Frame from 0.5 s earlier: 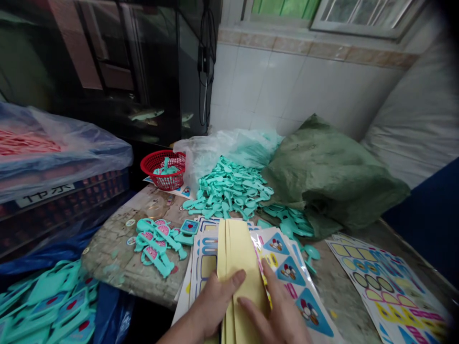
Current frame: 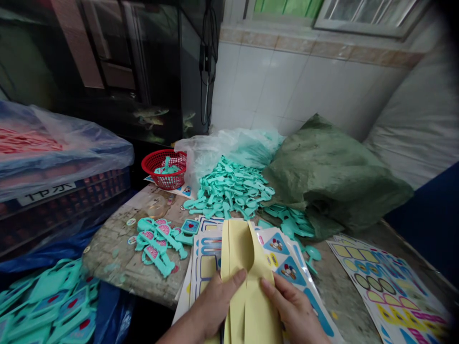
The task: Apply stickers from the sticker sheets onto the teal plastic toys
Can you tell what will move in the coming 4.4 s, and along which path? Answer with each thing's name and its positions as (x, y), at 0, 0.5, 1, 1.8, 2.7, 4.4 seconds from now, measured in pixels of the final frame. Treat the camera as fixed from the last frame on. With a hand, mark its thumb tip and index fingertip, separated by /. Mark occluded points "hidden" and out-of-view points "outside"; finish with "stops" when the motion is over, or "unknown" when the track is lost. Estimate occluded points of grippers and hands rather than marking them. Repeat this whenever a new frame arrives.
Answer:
right hand: (262, 279)/(252, 267) (289, 282)/(282, 273) (263, 294)/(270, 263) (270, 274)/(255, 271) (298, 288)/(301, 265) (301, 291)/(292, 268)

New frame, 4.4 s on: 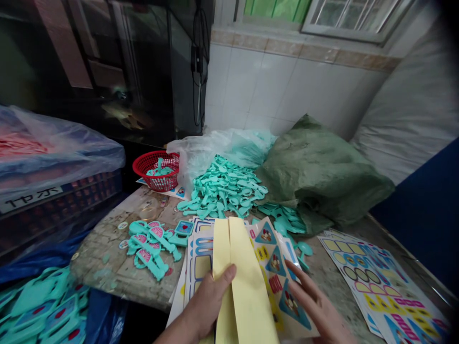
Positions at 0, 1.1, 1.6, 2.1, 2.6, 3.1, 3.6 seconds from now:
stack of sticker sheets with yellow backing: (245, 282) (243, 283) (249, 286) (251, 290) (245, 280) (244, 265) (253, 280)
left hand: (234, 266)/(242, 265) (229, 261)/(237, 264) (220, 260)/(250, 268) (250, 280)/(255, 277) (253, 281)/(254, 275) (253, 288)/(249, 278) (252, 278)/(251, 275)
right hand: (292, 285)/(284, 264) (286, 285)/(283, 283) (303, 289)/(297, 275) (298, 269)/(296, 263) (293, 283)/(294, 254) (250, 297)/(243, 274) (289, 272)/(282, 268)

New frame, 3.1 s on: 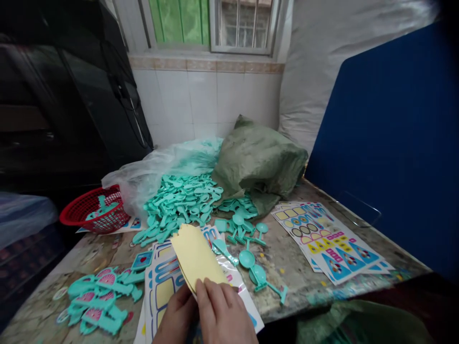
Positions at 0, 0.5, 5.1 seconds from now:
stack of sticker sheets with yellow backing: (197, 272) (212, 282) (63, 340)
left hand: (208, 290)/(209, 282) (205, 281)/(210, 278) outside
right hand: (205, 301)/(195, 282) (240, 259)/(239, 257) (104, 315)/(108, 308)

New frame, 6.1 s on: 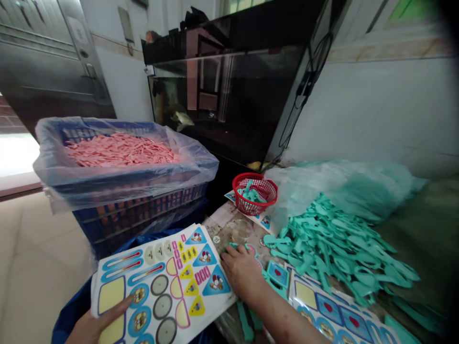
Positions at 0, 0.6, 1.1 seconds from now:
stack of sticker sheets with yellow backing: (164, 289) (170, 284) (188, 273)
left hand: (146, 302)/(135, 287) (152, 294)/(145, 283) (174, 275)/(164, 265)
right hand: (224, 261)/(222, 262) (240, 240)/(247, 216) (253, 224)/(261, 214)

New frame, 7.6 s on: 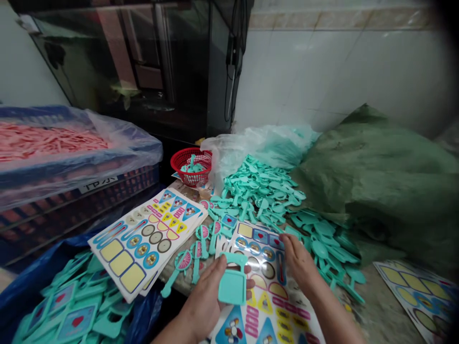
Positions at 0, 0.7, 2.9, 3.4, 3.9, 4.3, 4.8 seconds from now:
teal toy monitor with square face: (233, 281) (244, 286) hidden (243, 269) (242, 266) (247, 282) (246, 282)
blue sticker with red heart: (261, 236) (261, 236) (261, 236) (262, 232) (257, 253) (248, 271) (247, 271)
left hand: (225, 260)/(235, 259) (256, 290)/(251, 260) unknown
right hand: (280, 236)/(273, 238) (251, 267)/(255, 278) (272, 241)/(272, 245) (270, 228)/(275, 238) (266, 254)/(273, 266) (260, 274)/(269, 283) (257, 276)/(268, 284)

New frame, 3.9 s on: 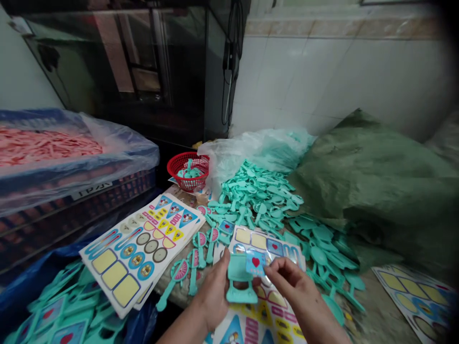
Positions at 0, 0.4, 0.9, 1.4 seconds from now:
teal toy monitor with square face: (241, 277) (246, 296) stops
blue sticker with red heart: (256, 263) (247, 282) stops
left hand: (230, 253)/(242, 254) (228, 256)/(251, 262) (229, 260)/(244, 257) (246, 277)/(250, 266)
right hand: (266, 264)/(272, 276) (259, 286)/(268, 295) (256, 289)/(268, 296) (253, 293)/(262, 299)

